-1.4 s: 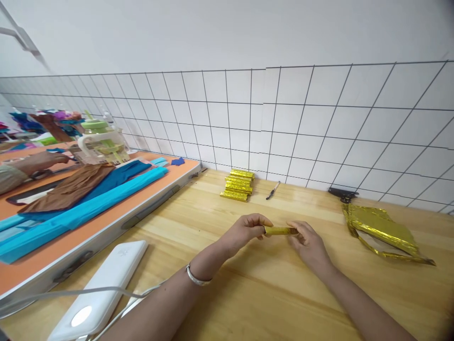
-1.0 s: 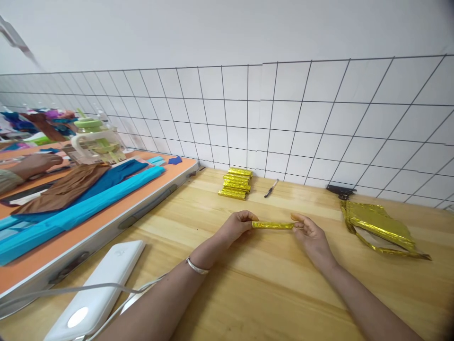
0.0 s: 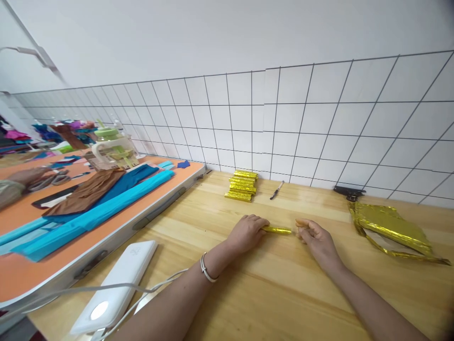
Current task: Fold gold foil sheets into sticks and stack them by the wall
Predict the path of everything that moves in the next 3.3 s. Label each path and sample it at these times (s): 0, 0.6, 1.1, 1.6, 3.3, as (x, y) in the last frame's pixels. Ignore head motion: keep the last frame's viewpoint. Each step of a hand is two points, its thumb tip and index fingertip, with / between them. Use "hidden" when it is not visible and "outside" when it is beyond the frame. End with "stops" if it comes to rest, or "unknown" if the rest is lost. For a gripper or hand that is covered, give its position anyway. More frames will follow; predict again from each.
folded gold foil stick: (272, 229) (245, 175) stops
left hand: (264, 230)/(270, 225) (240, 176)/(242, 171) (232, 169)/(231, 167) (221, 169)/(229, 168) (218, 168)/(228, 168)
right hand: (300, 229)/(298, 222) (299, 231)/(295, 225) (297, 229)/(294, 227) (280, 186)/(276, 183) (252, 177)/(253, 175)

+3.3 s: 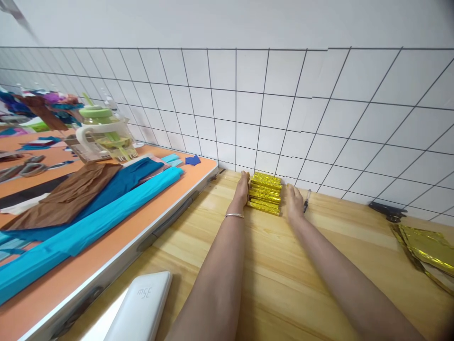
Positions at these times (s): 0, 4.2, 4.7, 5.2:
gold foil sheet with paper backing: (430, 249) (427, 247) (428, 246) (420, 232)
right hand: (290, 190)/(287, 186) (434, 260)/(428, 255) (446, 259)/(439, 259) outside

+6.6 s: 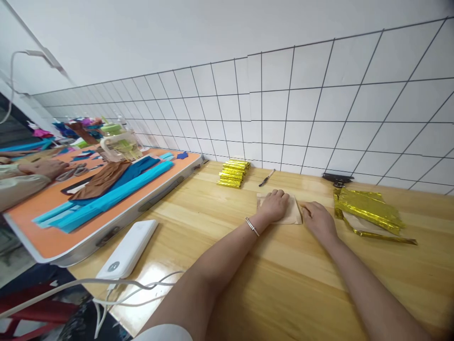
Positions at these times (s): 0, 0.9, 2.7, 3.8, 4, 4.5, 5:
gold foil sheet with paper backing: (281, 209) (279, 214) (277, 205) (280, 222) (280, 222) (282, 222) (276, 214)
left hand: (288, 202)/(287, 202) (282, 221)/(286, 204) (267, 217)/(267, 216) (267, 215)/(266, 215) (268, 216)/(266, 216) (267, 218)/(264, 218) (262, 202)/(261, 193)
right hand: (304, 209)/(299, 206) (287, 223)/(288, 207) unknown

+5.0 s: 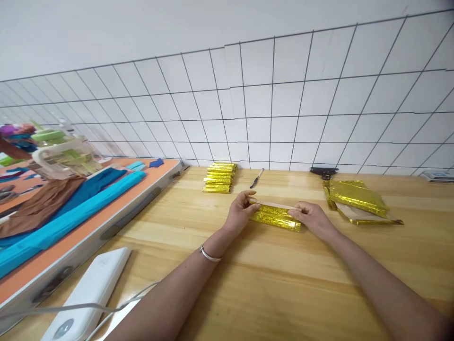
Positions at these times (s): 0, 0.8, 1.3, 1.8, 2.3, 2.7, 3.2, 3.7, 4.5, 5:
gold foil sheet with paper backing: (276, 216) (271, 212) (273, 212) (274, 225) (276, 224) (271, 225) stops
left hand: (260, 205)/(256, 195) (254, 200)/(253, 201) (253, 200)/(252, 202) (259, 212)/(258, 214) (270, 230)/(272, 226) (283, 260)/(278, 226) (262, 239)/(272, 224) (263, 246)/(266, 222) (264, 254)/(270, 233) (263, 251)/(268, 239)
right hand: (292, 212)/(297, 218) (292, 210)/(293, 212) (297, 207)/(294, 213) (293, 218)/(296, 220) (292, 217)/(294, 215) (283, 220)/(282, 208) (264, 243)/(265, 217) (270, 238)/(270, 216) (276, 253)/(269, 232) (274, 252)/(269, 233)

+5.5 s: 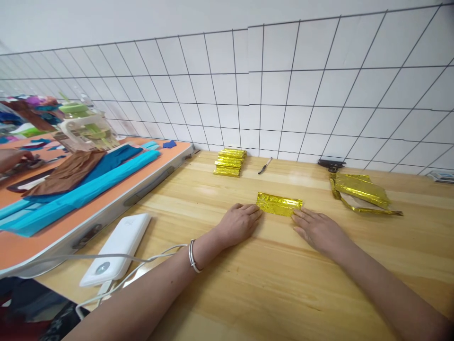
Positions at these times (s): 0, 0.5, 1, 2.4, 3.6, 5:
left hand: (259, 221)/(265, 214) (259, 220)/(261, 214) (259, 220)/(259, 216) (275, 212)/(264, 206) (250, 207)/(249, 205) (273, 206)/(278, 195)
right hand: (298, 228)/(293, 216) (302, 230)/(299, 218) (301, 230)/(298, 217) (281, 214)/(296, 209) (311, 216)/(315, 212) (278, 214)/(276, 200)

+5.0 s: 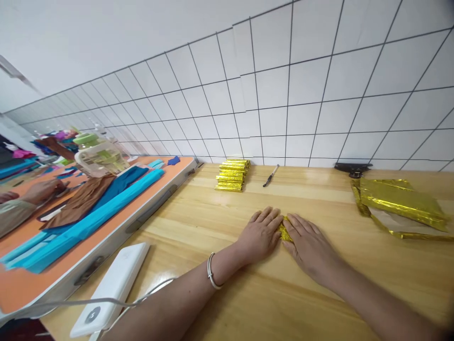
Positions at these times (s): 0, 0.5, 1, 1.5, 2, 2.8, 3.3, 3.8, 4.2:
folded gold foil stick: (236, 164) (236, 164) (237, 163) (238, 163) (262, 165) (250, 168) (240, 165) (237, 163) (236, 164)
left hand: (279, 233)/(285, 217) (258, 200)/(262, 191) (232, 172)/(238, 166) (240, 167)/(240, 162) (266, 171)/(268, 161) (252, 170)/(257, 160) (237, 169)/(244, 158) (233, 167)/(237, 162) (234, 168)/(236, 163)

